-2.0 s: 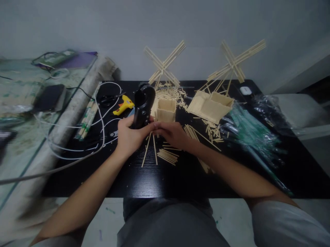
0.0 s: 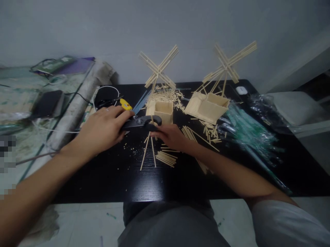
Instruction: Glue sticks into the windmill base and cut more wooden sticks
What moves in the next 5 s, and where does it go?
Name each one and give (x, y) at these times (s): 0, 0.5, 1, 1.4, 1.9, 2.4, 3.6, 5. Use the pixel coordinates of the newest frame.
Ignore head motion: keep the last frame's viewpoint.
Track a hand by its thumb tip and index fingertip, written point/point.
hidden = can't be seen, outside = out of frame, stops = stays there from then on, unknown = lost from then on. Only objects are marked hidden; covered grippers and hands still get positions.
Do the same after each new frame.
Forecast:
black cutting pliers: (138, 122) (130, 115) (134, 112) (135, 112) (137, 115) (133, 118) (139, 124) (141, 124)
left hand: (123, 128)/(132, 116) (134, 123)/(135, 117) (153, 124)/(147, 121) (154, 126)/(147, 122) (155, 127)/(147, 123) (137, 127)/(135, 118) (122, 125)/(128, 118) (120, 124)/(129, 120)
right hand: (151, 134)/(153, 137) (151, 134)/(154, 138) (152, 133)/(153, 136) (152, 134)/(151, 136) (152, 131)/(149, 131) (149, 131)/(152, 135) (149, 133)/(153, 133) (149, 132)/(156, 134)

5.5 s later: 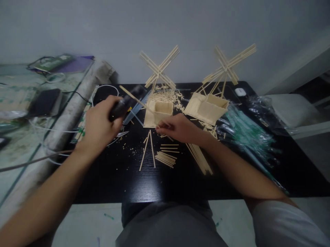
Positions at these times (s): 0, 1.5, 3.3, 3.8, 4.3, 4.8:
black cutting pliers: (126, 103) (154, 125) (172, 130) (171, 131) stops
left hand: (123, 112)/(125, 105) (151, 133)/(150, 127) (44, 117)/(40, 124) unknown
right hand: (157, 131)/(161, 133) (156, 127)/(158, 119) (177, 128)/(176, 119) stops

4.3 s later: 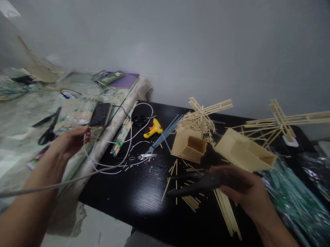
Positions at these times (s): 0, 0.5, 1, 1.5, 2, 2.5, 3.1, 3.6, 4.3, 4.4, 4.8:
black cutting pliers: (207, 181) (206, 181) (203, 180) (194, 171) (205, 154) (197, 141) (197, 144) (197, 144) (199, 150) stops
long wooden stick: hidden hidden hidden hidden hidden (217, 144) (216, 149) (217, 147) (220, 152) stops
left hand: (94, 124)/(88, 132) (100, 117)/(98, 121) (95, 117)/(98, 113) (127, 237)/(132, 229) (193, 157)/(198, 147) (191, 149)/(186, 151) (187, 152)/(184, 153) (186, 150)/(183, 152) (185, 156)/(184, 154) stops
right hand: (215, 183)/(215, 170) (214, 183)/(215, 170) (210, 180)/(211, 168) (204, 172)/(203, 161) (214, 165)/(217, 149) (219, 149)/(218, 146) (218, 149)/(214, 152) (217, 150)/(215, 154) (224, 161)/(219, 164) (227, 163)/(220, 166) (226, 164)/(220, 168)

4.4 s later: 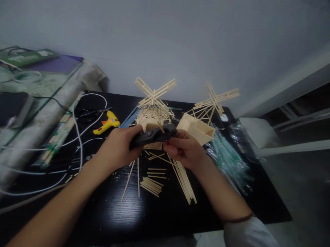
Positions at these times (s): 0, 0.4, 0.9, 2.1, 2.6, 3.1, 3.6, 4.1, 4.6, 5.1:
black cutting pliers: (153, 137) (151, 137) (151, 134) (159, 138) (158, 139) (144, 115) (147, 115) (151, 126) (154, 128) (141, 113)
long wooden stick: (162, 130) (162, 132) (166, 139) (175, 177) (180, 186) (173, 180) (173, 175) (168, 169) (168, 173) (162, 170)
left hand: (137, 145)/(137, 143) (138, 145)/(136, 145) (142, 142)/(137, 146) (151, 137)/(136, 152) (152, 137)/(135, 151) (138, 118)/(128, 143) (140, 119)/(132, 143) (155, 148)/(150, 148) (153, 147)/(148, 149) (138, 136)/(130, 140)
right hand: (167, 139)/(165, 144) (167, 140)/(165, 146) (162, 143)/(166, 126) (165, 145)/(164, 132) (167, 146)/(165, 131) (161, 150)/(156, 135) (157, 158)/(153, 146) (154, 157)/(155, 140) (151, 158)/(151, 141) (159, 159)/(158, 159)

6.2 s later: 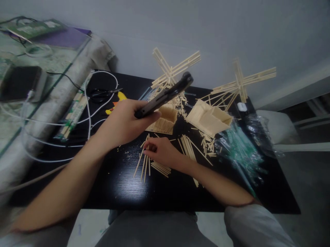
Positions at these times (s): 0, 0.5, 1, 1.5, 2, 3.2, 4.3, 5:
black cutting pliers: (163, 97) (137, 96) (140, 122) (131, 165) (116, 188) (120, 203) (119, 160) (122, 159)
long wooden stick: (145, 165) (145, 160) (145, 155) stops
thin wooden stick: (201, 152) (201, 152) (201, 152) (201, 152) (201, 152) (201, 147) (141, 154) (160, 152)
left hand: (158, 115)/(149, 123) (144, 143)/(133, 143) (121, 162)/(131, 152) (119, 191)/(116, 197) (107, 217)/(106, 221) (120, 217)/(116, 235) (130, 169)/(121, 178) (134, 167)/(126, 175)
right hand: (145, 152)/(144, 151) (138, 182)/(141, 177) (150, 185)/(156, 184) (168, 192)/(189, 189) (188, 178)/(205, 190) (201, 152)/(198, 149) (149, 159)/(148, 152) (183, 150)/(182, 150)

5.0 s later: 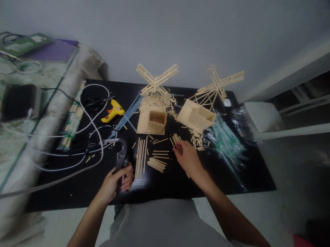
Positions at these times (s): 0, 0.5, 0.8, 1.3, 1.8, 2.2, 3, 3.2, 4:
black cutting pliers: (121, 161) (125, 162) (126, 162) (155, 180) (162, 171) (167, 169) (163, 166) (155, 163) (149, 159)
long wooden stick: hidden (174, 153) (178, 159) (173, 143) (166, 147) (166, 147) (181, 151) (182, 152) (183, 157)
bunch of short wooden sticks: (157, 164) (157, 164) (157, 164) (157, 164) (159, 158) (161, 155) (162, 152) stops
left hand: (132, 167)/(127, 175) (136, 169)/(132, 176) (136, 169)/(131, 177) (148, 186)/(152, 181) (151, 177)/(157, 165) (153, 176)/(161, 160) (149, 173)/(155, 160) (145, 170)/(149, 161) (146, 164)/(150, 163)
right hand: (175, 148)/(175, 148) (173, 150)/(173, 152) (175, 147)/(174, 146) (167, 143)/(165, 140) (164, 147)/(163, 146) (166, 147)/(165, 149) (173, 146)/(172, 151) (173, 146)/(171, 150) (171, 149)/(170, 154)

